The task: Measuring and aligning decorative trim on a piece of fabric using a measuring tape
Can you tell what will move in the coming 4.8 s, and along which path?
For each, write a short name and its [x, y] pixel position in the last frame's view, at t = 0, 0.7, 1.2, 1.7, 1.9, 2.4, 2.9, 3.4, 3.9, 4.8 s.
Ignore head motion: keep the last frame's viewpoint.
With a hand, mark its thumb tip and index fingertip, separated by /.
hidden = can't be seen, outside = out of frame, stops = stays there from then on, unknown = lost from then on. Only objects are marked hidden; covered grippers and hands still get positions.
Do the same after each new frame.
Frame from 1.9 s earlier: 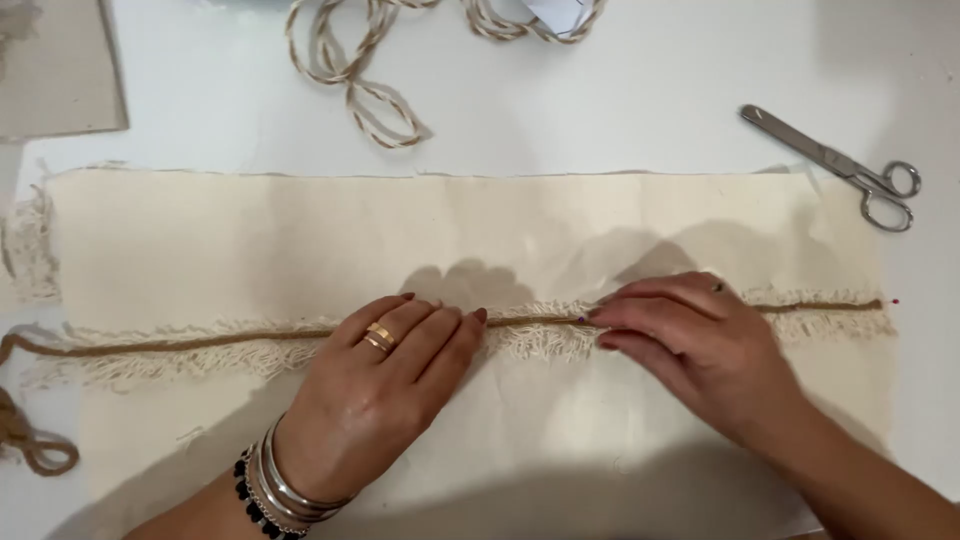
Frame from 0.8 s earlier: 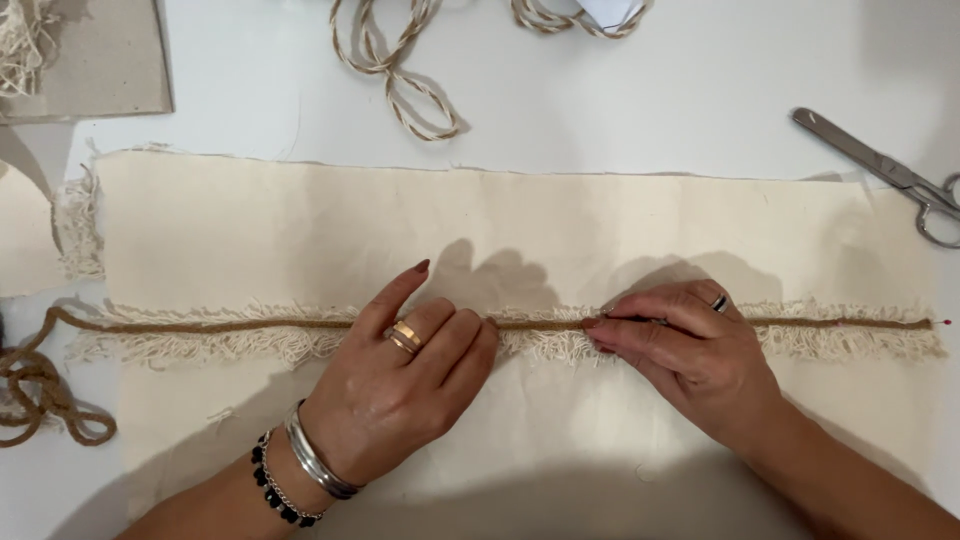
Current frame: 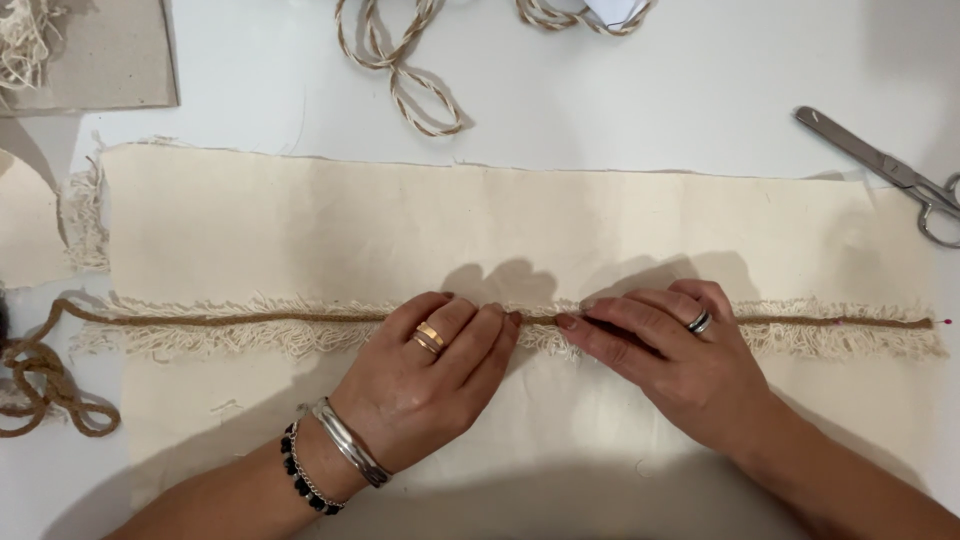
brown jute cord: [531, 318] [498, 324] [468, 319] [463, 321] [456, 317] [453, 320] [445, 317] stops
purple-headed sewing pin: [555, 318] [572, 328] [591, 325] [602, 332] [602, 332] [602, 332] [582, 327] [582, 342] [579, 329] [585, 328]
left hand: [505, 329]/[511, 320] [525, 406]/[568, 344] [541, 393]/[568, 326] [541, 400]/[563, 329] [545, 403]/[560, 335] [549, 405]/[558, 333] [542, 404]/[553, 334] [545, 405]/[547, 335] stops
right hand: [598, 332]/[570, 321] [600, 337]/[589, 331] [635, 325]/[606, 327] [636, 401]/[646, 326] [621, 438]/[637, 311] [623, 392]/[617, 332] [606, 334]/[613, 325] [618, 342]/[606, 336] [618, 328]/[600, 327] [622, 327]/[604, 328]

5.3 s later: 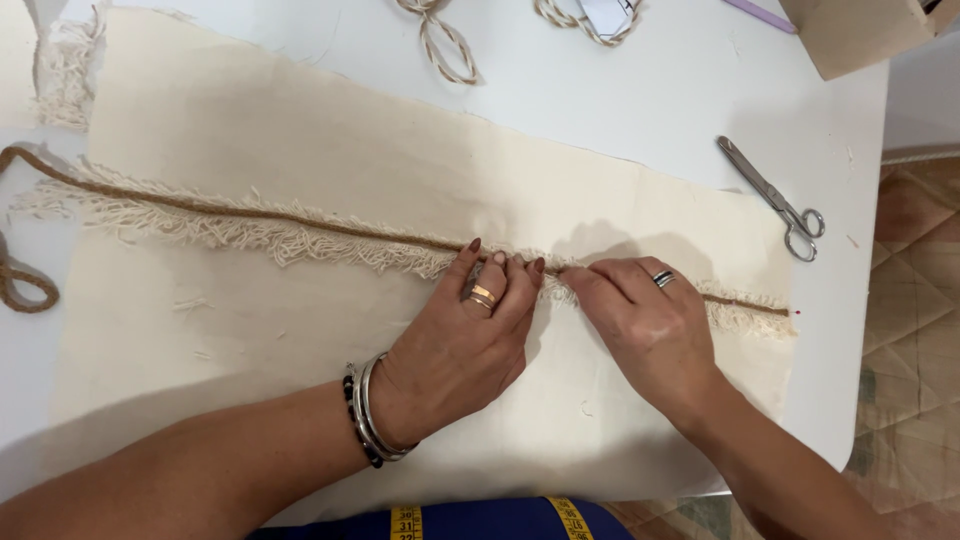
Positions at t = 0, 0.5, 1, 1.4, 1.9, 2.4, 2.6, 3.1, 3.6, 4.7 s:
left hand: [524, 321]/[538, 258] [526, 329]/[538, 259] [535, 332]/[538, 272] [554, 370]/[539, 289] [555, 376]/[541, 288] [555, 379]/[542, 289] [553, 375]/[542, 287] [566, 373]/[551, 259] [566, 374]/[550, 262] [564, 378]/[545, 265]
right hand: [596, 274]/[569, 271] [586, 274]/[567, 264] [571, 274]/[570, 268] [573, 274]/[562, 268] [576, 278]/[572, 274] [569, 274]/[569, 266] [567, 281]/[572, 268] [582, 288]/[573, 273] [575, 271]/[583, 267] [581, 295]/[571, 285]

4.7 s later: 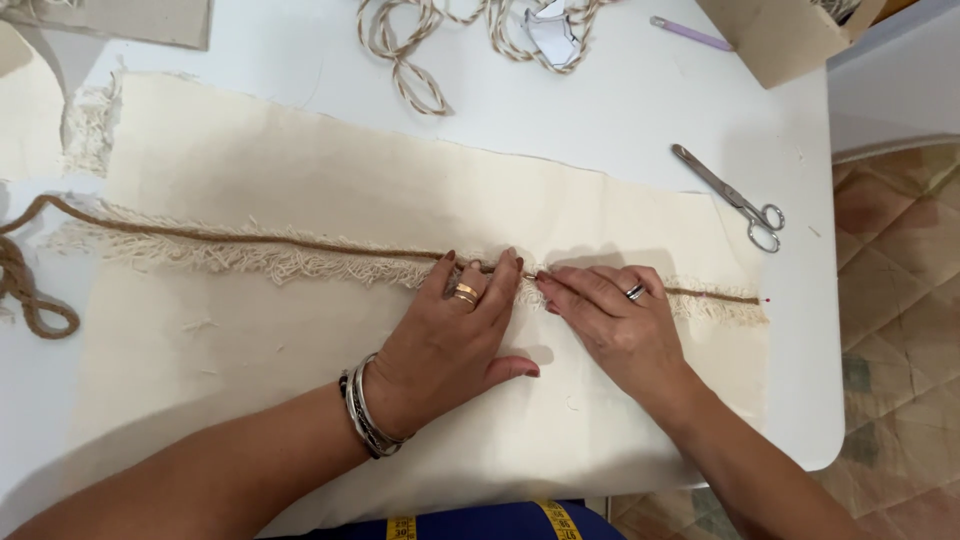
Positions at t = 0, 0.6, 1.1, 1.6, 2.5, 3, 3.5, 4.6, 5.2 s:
brown jute cord: [426, 255] [430, 267] [410, 258] [410, 259] [395, 257] [404, 259] [404, 259] [418, 260] [374, 247]
purple-headed sewing pin: [534, 276] [583, 282] [625, 287] stops
left hand: [542, 371]/[514, 266] [444, 336]/[400, 246] [352, 267]/[358, 253] [318, 258]/[329, 251] [301, 249]/[301, 251] [316, 263]/[320, 259] [334, 271]/[338, 267] [339, 268]/[339, 260] [329, 254]/[317, 250]
right hand: [551, 292]/[540, 283] [548, 286]/[544, 259] [461, 268]/[449, 259] [467, 266]/[454, 261] [466, 265]/[445, 260] [466, 265]/[443, 261] [467, 266]/[442, 262] [493, 269]/[473, 266] [405, 253]/[405, 236]

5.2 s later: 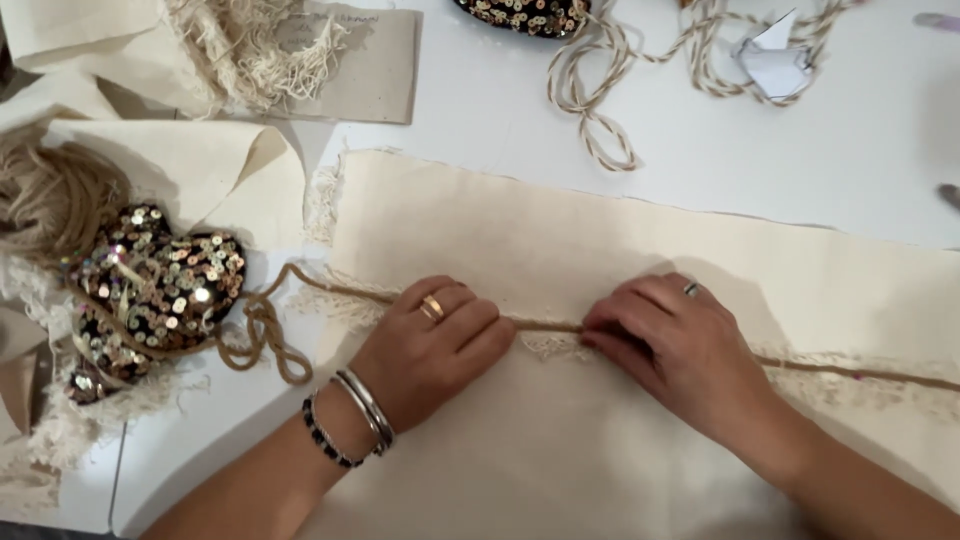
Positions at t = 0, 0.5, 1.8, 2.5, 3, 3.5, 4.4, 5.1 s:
brown jute cord: [558, 327] [554, 322] [554, 314] [559, 316] [569, 327] [603, 338] [478, 308] [471, 304]
left hand: [516, 336]/[503, 330] [492, 313]/[473, 310] [475, 290]/[467, 297] [458, 305]/[458, 291] [460, 302]/[456, 294] [464, 320]/[458, 304] [440, 290]/[435, 304] [316, 277]/[311, 269]
right hand: [588, 331]/[589, 313] [589, 329]/[598, 322] [587, 324]/[598, 319] [814, 303]/[812, 288] outside outside [520, 416]/[502, 301] [518, 420]/[493, 306]

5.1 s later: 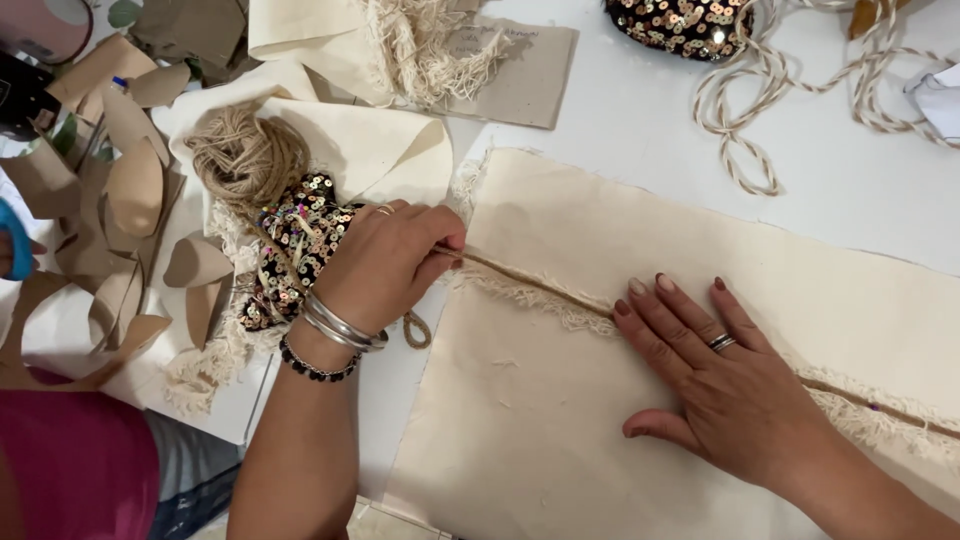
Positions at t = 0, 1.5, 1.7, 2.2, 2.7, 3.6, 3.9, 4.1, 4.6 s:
brown jute cord: [593, 306] [528, 294] [530, 294] [536, 298] [545, 300] [550, 294] [549, 292] [555, 294] [743, 454]
left hand: [453, 258]/[452, 250] [447, 253]/[453, 251] [438, 238]/[447, 234] [440, 265]/[449, 237] [445, 276]/[450, 265] [431, 242]/[429, 249] [424, 233]/[404, 248] [423, 237]/[399, 246] [548, 376]/[546, 282]
right hand: [625, 427]/[620, 310] [574, 411]/[565, 294] [576, 410]/[565, 299] [576, 416]/[567, 300] [575, 416]/[568, 298] [573, 414]/[568, 293] [574, 412]/[567, 293] [574, 412]/[570, 297] [577, 418]/[576, 301]

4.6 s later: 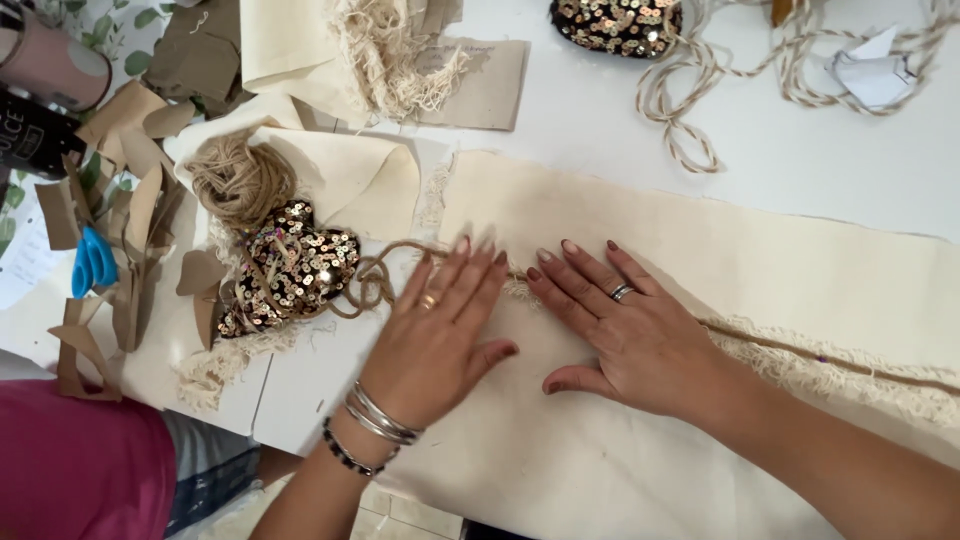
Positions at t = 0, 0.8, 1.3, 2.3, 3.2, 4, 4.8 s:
left hand: [516, 348]/[505, 261] [519, 355]/[476, 266] [522, 356]/[476, 267] [277, 223]/[283, 222] [243, 206]/[250, 203] outside unknown
right hand: [545, 385]/[534, 277] [678, 429]/[670, 279] [623, 450]/[618, 326] [939, 285]/outside outside outside outside

